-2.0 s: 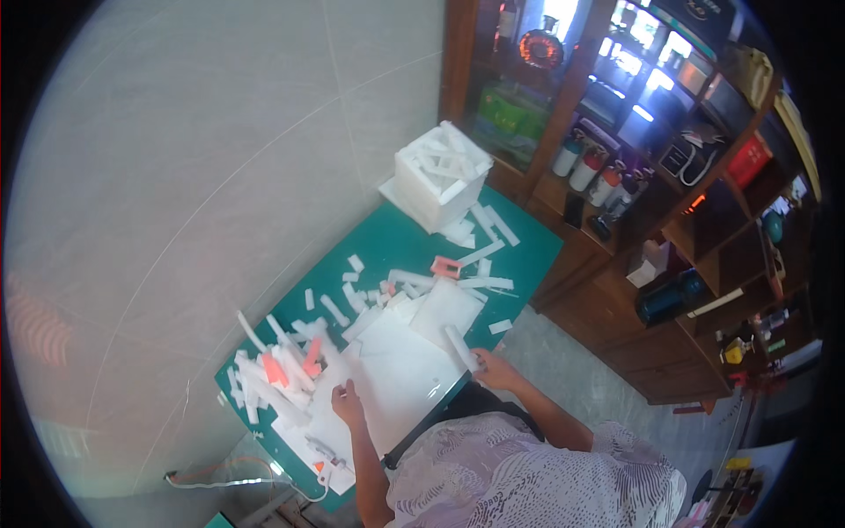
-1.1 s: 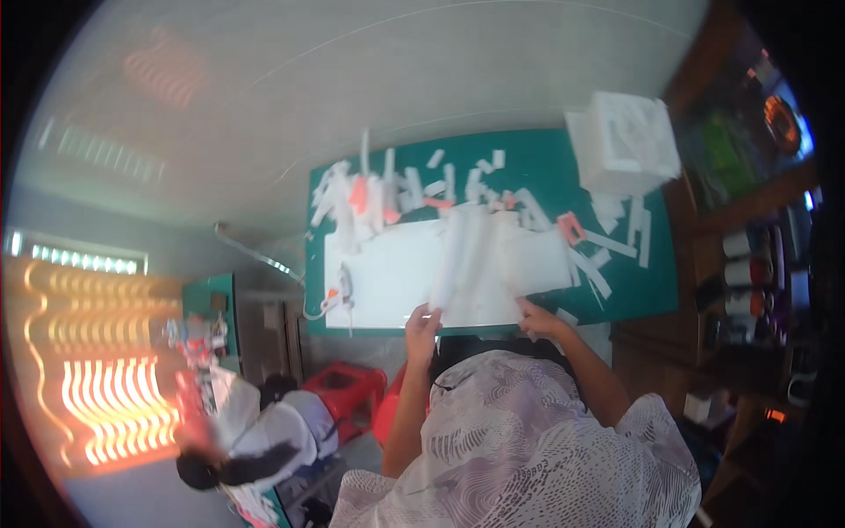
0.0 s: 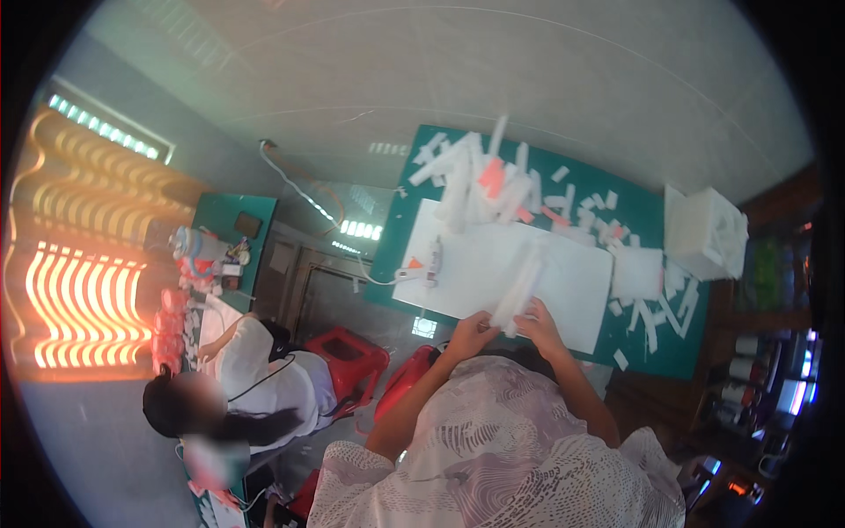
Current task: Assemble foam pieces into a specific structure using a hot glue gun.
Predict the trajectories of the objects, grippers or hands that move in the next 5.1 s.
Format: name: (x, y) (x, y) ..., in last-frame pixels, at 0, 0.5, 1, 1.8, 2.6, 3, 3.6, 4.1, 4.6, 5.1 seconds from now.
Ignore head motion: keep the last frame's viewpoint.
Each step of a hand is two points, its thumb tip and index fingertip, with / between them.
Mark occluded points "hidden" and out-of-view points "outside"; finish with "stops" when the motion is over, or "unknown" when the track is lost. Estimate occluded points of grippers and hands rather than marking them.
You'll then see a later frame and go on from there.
short white foam strip: (526, 290) (559, 296) (560, 330) (556, 386) (559, 362) (556, 360) (551, 339) (495, 265) (536, 281) (586, 295)
long white foam strip: (514, 284) (424, 213) (403, 192) (426, 151) stops
medium white foam strip: hidden hidden hidden hidden hidden (450, 155) (424, 172) (486, 260) (529, 279) (447, 229)
left hand: (496, 330)/(490, 322) (417, 255)/(412, 247) (386, 228)/(386, 223) (407, 178)/(401, 169) (438, 187)/(433, 168) (447, 186)/(443, 176) (406, 195)/(402, 194) (470, 305)/(464, 297) (507, 319)/(500, 309) (436, 275)/(424, 263)
right hand: (514, 320)/(523, 297) (547, 318)/(561, 300) (546, 347)/(563, 331) (538, 406)/(559, 395) (543, 383)/(563, 370) (539, 382)/(558, 368) (537, 359)/(555, 344) (488, 290)/(491, 263) (527, 312)/(526, 288) (578, 313)/(575, 308)

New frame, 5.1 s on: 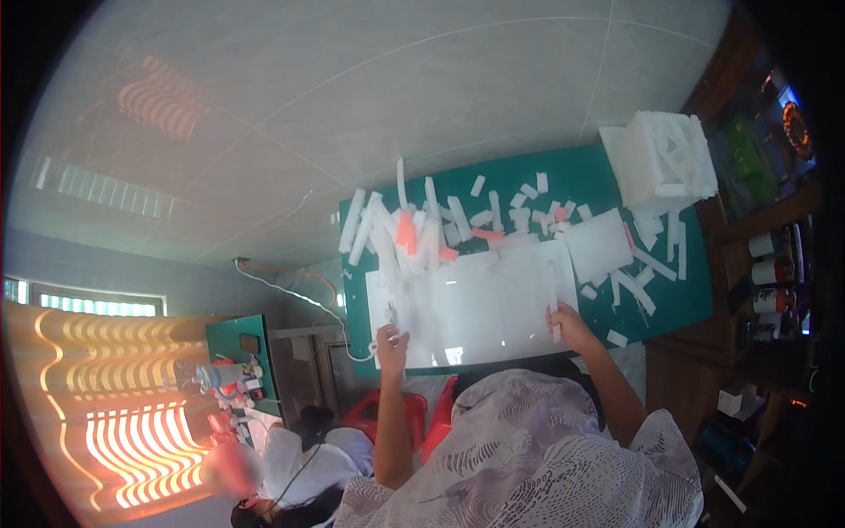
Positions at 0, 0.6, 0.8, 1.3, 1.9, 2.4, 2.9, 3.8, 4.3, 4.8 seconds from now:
short white foam strip: (552, 298) (500, 245) (482, 236) (469, 224) hidden hidden hidden hidden hidden hidden
medium white foam strip: (395, 293) (370, 272) stops
long white foam bar: hidden hidden hidden (456, 249) (456, 248) (488, 189) (464, 235) (534, 319) (537, 333) (521, 347)
long white foam bar: hidden hidden hidden hidden (392, 256) (363, 254) (452, 249) (526, 317) (531, 331) (519, 344)
left hand: (406, 334)/(393, 327) (373, 293)/(363, 284) (370, 301)/(359, 292) (381, 299)/(377, 292) (410, 284)/(394, 270) (374, 286)/(372, 277) (443, 296)/(444, 277) (509, 373)/(507, 332) (503, 380)/(497, 350) (494, 375)/(488, 353)
right hand: (550, 319)/(546, 315) (494, 269)/(498, 261) (490, 251)/(497, 239) (472, 241)/(475, 234) (455, 235)/(458, 230) (480, 210)/(492, 200) (456, 274)/(463, 259) (563, 259)/(551, 259) (563, 320)/(563, 292) (564, 322)/(558, 310)

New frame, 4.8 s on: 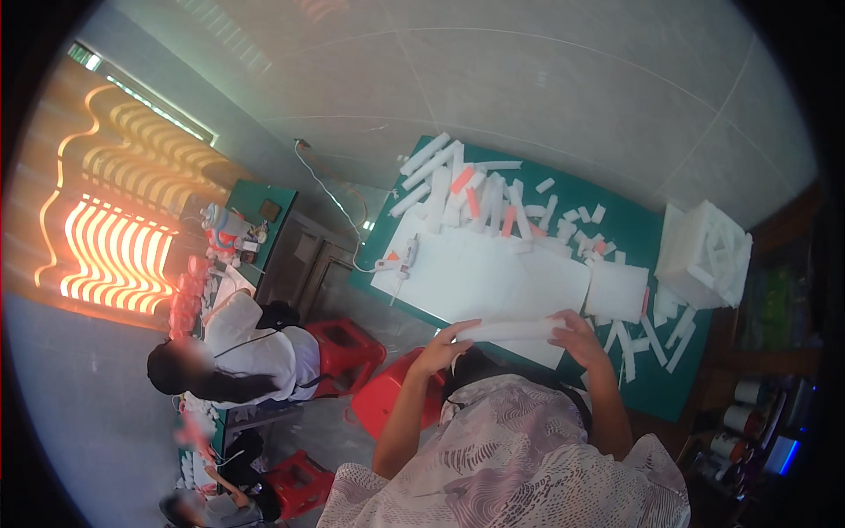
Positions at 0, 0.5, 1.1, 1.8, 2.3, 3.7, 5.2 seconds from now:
long white foam bar: (510, 331) (497, 319) (498, 318) (473, 316) (471, 316) (482, 309) (485, 297)
long white foam bar: (510, 326) (499, 313) (502, 307) (476, 311) (478, 309) (491, 303) (499, 291)
left hand: (472, 342)/(478, 320) (462, 323)/(462, 313) (468, 315)/(473, 302) (638, 451)/(649, 460) (629, 457)/(638, 462) (628, 462)/(634, 464) (529, 343)/(530, 335)
right hand: (557, 330)/(558, 317) (535, 328)/(536, 311) (529, 332)/(530, 317) (512, 326)/(509, 312) (508, 327)/(506, 313) (514, 325)/(516, 312) (516, 324)/(521, 310)

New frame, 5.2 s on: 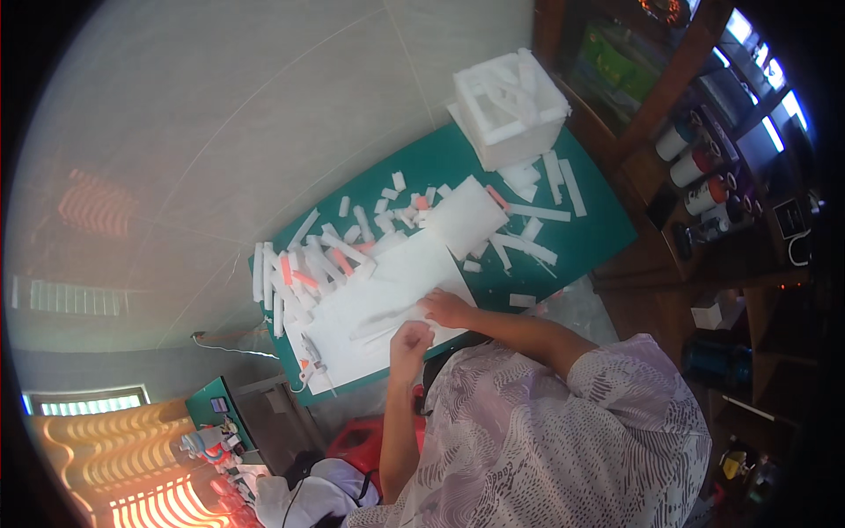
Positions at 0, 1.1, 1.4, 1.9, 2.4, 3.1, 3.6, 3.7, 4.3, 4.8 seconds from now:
long white foam bar: (388, 326) (381, 335) (385, 329) (381, 338) (374, 351) (373, 348) (372, 375) (373, 368) (376, 356) (405, 316)
long white foam bar: (383, 318) (406, 324) stops
flat white foam strip: (539, 213) (539, 213) (539, 213) (539, 213) (537, 212) (570, 189) stops
left hand: (432, 334)/(427, 328) (396, 335)/(400, 334) (402, 331)/(405, 330) (399, 340)/(402, 339) (392, 352)/(395, 351) (391, 352)/(394, 351) (391, 378)/(394, 377) (392, 372)/(395, 372) (397, 360)/(400, 360) (412, 343)/(412, 342)
right hand: (429, 320)/(422, 307) (525, 310)/(527, 294) (518, 303)/(518, 296) (522, 260)/(521, 245) (561, 225)/(561, 216) (585, 210)/(586, 207) stops

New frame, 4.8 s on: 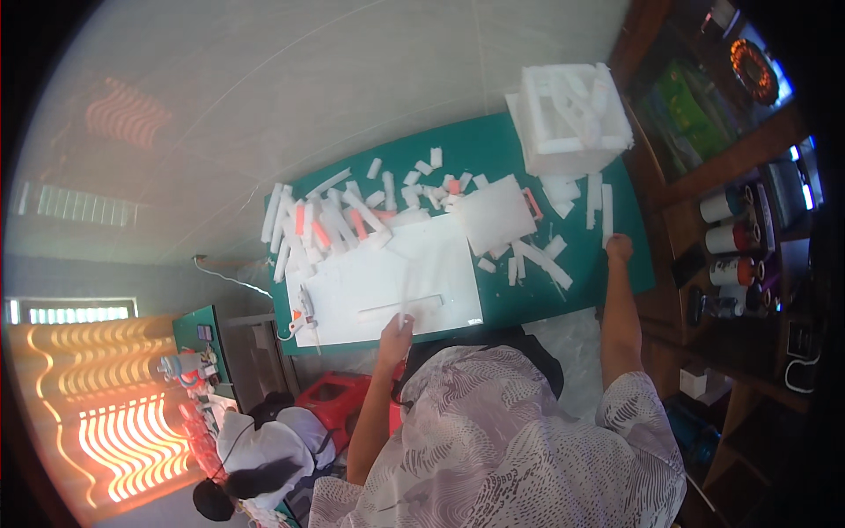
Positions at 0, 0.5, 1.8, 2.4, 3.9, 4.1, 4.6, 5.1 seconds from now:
flat white foam strip: (607, 214) (620, 218) (561, 337) (524, 359) (506, 299) (507, 298) (510, 295) (494, 289)
flat white foam strip: (609, 214) (625, 218) (562, 337) (523, 357) (506, 294) (508, 295) (510, 292) (495, 287)
small white foam piece: (374, 168) (374, 168) (374, 168) hidden (389, 198) (383, 208) hidden hidden
left hand: (408, 321)/(408, 320) (399, 319)/(390, 301) (370, 188)/(374, 175) (410, 158)/(408, 145) (403, 202)/(398, 191) (394, 216)/(390, 201) (426, 215)/(416, 199) (417, 204)/(409, 191)
right hand: (611, 238)/(613, 236) (608, 238)/(613, 240) (552, 369)/(560, 366) (516, 395)/(527, 390) (526, 327)/(526, 314) (528, 325)/(528, 312) (532, 324)/(532, 310) (519, 318)/(517, 304)

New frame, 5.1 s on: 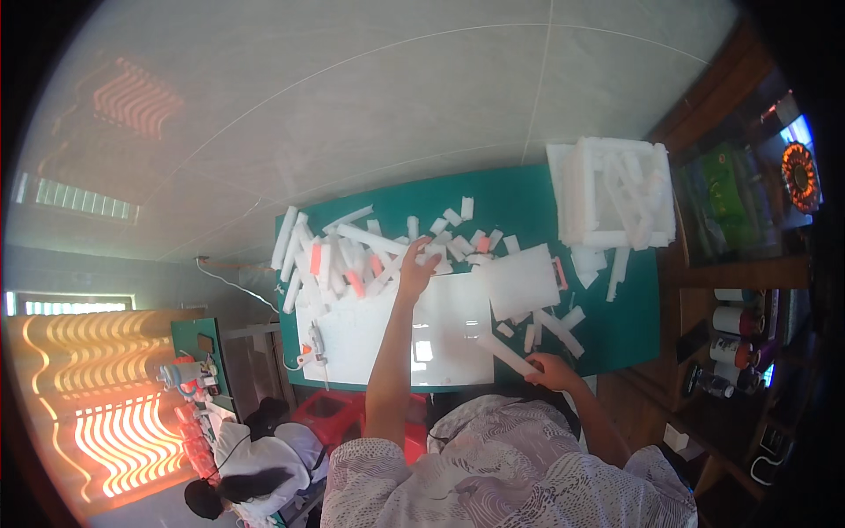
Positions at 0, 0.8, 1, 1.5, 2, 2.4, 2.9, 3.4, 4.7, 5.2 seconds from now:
flat white foam strip: (508, 354) (448, 338) (438, 338) (432, 342) (433, 341) (429, 353) stops
flat white foam strip: (510, 352) (449, 336) (439, 335) (432, 340) (433, 339) (428, 351) stops
small white foam piece: hidden (406, 302) (390, 321) (361, 350) (359, 355) (361, 364) (368, 367) (375, 376) (377, 341) (391, 330)
small white foam cube: hidden hidden hidden hidden hidden hidden hidden (420, 292) (424, 353) (441, 375)
left hand: (439, 256)/(432, 240) (403, 302)/(407, 287) (384, 320)/(391, 306) (355, 345)/(361, 334) (353, 351)/(359, 340) (354, 359)/(360, 348) (361, 363)/(365, 353) (369, 372)/(373, 363) (384, 349)/(372, 330) (395, 341)/(388, 320)
right hand: (527, 380)/(527, 365) (475, 357)/(474, 342) (463, 350)/(462, 335) (460, 358)/(454, 345) (463, 351)/(459, 335) (459, 355)/(458, 343) (439, 298)/(443, 277) (420, 303)/(412, 285) (418, 358)/(423, 352) (433, 378)/(438, 374)

